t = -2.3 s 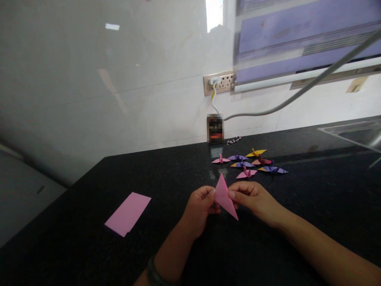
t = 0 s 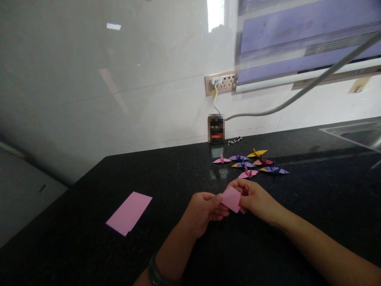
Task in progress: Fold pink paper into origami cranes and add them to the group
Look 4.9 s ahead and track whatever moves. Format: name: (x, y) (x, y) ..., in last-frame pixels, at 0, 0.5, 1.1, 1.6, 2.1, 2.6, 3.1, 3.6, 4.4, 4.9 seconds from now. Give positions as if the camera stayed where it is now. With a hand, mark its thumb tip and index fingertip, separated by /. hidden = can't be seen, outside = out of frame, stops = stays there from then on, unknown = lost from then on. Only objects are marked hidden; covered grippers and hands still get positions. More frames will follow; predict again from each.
folded pink origami paper: (232, 199) (237, 201) (226, 188) (231, 192) (234, 197) (232, 199) (232, 200) (233, 199) (224, 188) (222, 188)
left hand: (223, 195)/(226, 204) (232, 205)/(234, 216) (226, 196)/(228, 206) (232, 205)/(235, 211) (236, 208)/(237, 217) (233, 205)/(231, 218) (229, 200)/(229, 216) (229, 200)/(229, 209) (222, 193)/(221, 199) (229, 199)/(230, 205)
right hand: (232, 201)/(228, 194) (231, 201)/(226, 192) (228, 200)/(223, 196) (227, 200)/(227, 201) (234, 188)/(235, 196) (232, 190)/(236, 200) (232, 191)/(235, 201) (233, 190)/(238, 200) (229, 190)/(233, 200) (230, 191)/(231, 197)

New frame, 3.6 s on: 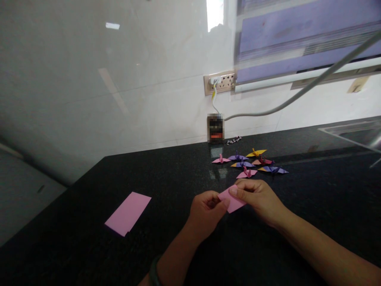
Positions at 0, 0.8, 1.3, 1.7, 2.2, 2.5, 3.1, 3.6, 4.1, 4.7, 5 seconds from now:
folded pink origami paper: (232, 199) (223, 188) (221, 188) (231, 198) (222, 188) (226, 191) (227, 196) (226, 197) (219, 191) (222, 192) (223, 195)
left hand: (228, 200)/(228, 209) (221, 193)/(220, 199) (228, 199)/(229, 205) (235, 209)/(234, 220) (226, 199)/(226, 208) (229, 201)/(230, 204) (225, 195)/(228, 203) (222, 193)/(224, 195) (216, 190)/(218, 190) (219, 192)/(221, 191) (215, 190)/(219, 185)
right hand: (232, 190)/(237, 200) (228, 190)/(232, 200) (229, 191)/(230, 197) (233, 185)/(234, 201) (230, 190)/(236, 200) (231, 189)/(232, 194) (232, 187)/(232, 194) (230, 190)/(225, 183) (229, 190)/(231, 188) (231, 190)/(230, 190) (230, 191)/(229, 192)

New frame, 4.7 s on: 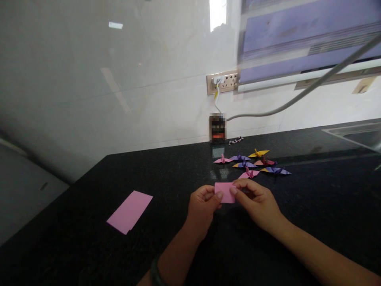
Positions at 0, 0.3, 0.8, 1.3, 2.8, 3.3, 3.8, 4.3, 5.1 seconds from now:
folded pink origami paper: (225, 192) (225, 195) (223, 198) (222, 201) (222, 202) (222, 202) (223, 205) (224, 206) (224, 198)
left hand: (222, 192)/(223, 191) (217, 190)/(221, 185) (216, 189)/(222, 187) (216, 191)/(224, 190) (219, 192)/(221, 194) (221, 192)/(222, 194) (226, 197)/(225, 203) (223, 193)/(223, 199) (218, 190)/(219, 196)
right hand: (234, 190)/(233, 191) (233, 191)/(232, 193) (236, 198)/(224, 191) (235, 204)/(222, 198) (224, 203)/(228, 208) (225, 203)/(231, 208) (225, 206)/(232, 210) (225, 205)/(232, 210) (229, 194)/(228, 200)

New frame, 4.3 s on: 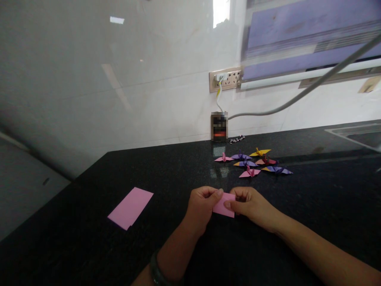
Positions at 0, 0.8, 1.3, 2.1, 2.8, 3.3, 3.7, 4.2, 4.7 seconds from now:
folded pink origami paper: (224, 204) (225, 196) (227, 202) (219, 191) (224, 192) (227, 200) stops
left hand: (224, 191)/(224, 197) (219, 188)/(220, 194) (229, 198)/(231, 204) (217, 187)/(223, 192) (227, 192)/(232, 191) (226, 202)/(229, 199) (222, 193)/(219, 184) (225, 193)/(225, 192) (226, 194)/(226, 196)
right hand: (226, 203)/(233, 208) (230, 193)/(229, 198) (234, 191)/(227, 189) (234, 203)/(225, 197) (234, 192)/(229, 194) (232, 199)/(225, 190) (225, 204)/(225, 208) (225, 202)/(226, 211) (224, 203)/(228, 212)

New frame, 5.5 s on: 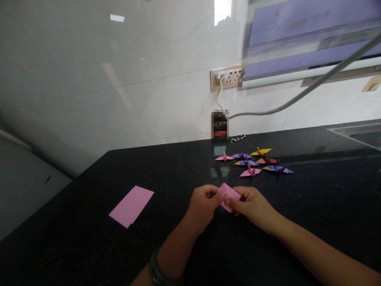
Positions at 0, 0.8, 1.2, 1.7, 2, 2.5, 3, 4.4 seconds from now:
right hand: (226, 201)/(227, 206) (228, 198)/(228, 208) (228, 199)/(228, 209) (227, 199)/(230, 211) (226, 203)/(232, 212) (230, 196)/(234, 206) (229, 198)/(234, 207) (229, 191)/(231, 205)

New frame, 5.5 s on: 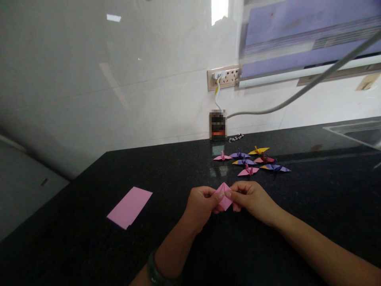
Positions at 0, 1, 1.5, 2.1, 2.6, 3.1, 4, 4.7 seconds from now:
folded pink origami paper: (224, 196) (226, 201) (231, 205) (230, 203) (230, 204) (231, 204) (234, 188) (225, 187)
left hand: (226, 193)/(224, 199) (228, 197)/(225, 203) (231, 200)/(228, 207) (230, 198)/(228, 204) (230, 199)/(229, 207) (230, 198)/(227, 205) (220, 186)/(223, 185) (223, 191)/(225, 192)
right hand: (226, 194)/(232, 201) (224, 199)/(225, 198) (227, 196)/(228, 199) (229, 195)/(229, 200) (228, 195)/(229, 200) (230, 187)/(230, 201) (235, 179)/(238, 189) (232, 187)/(233, 190)

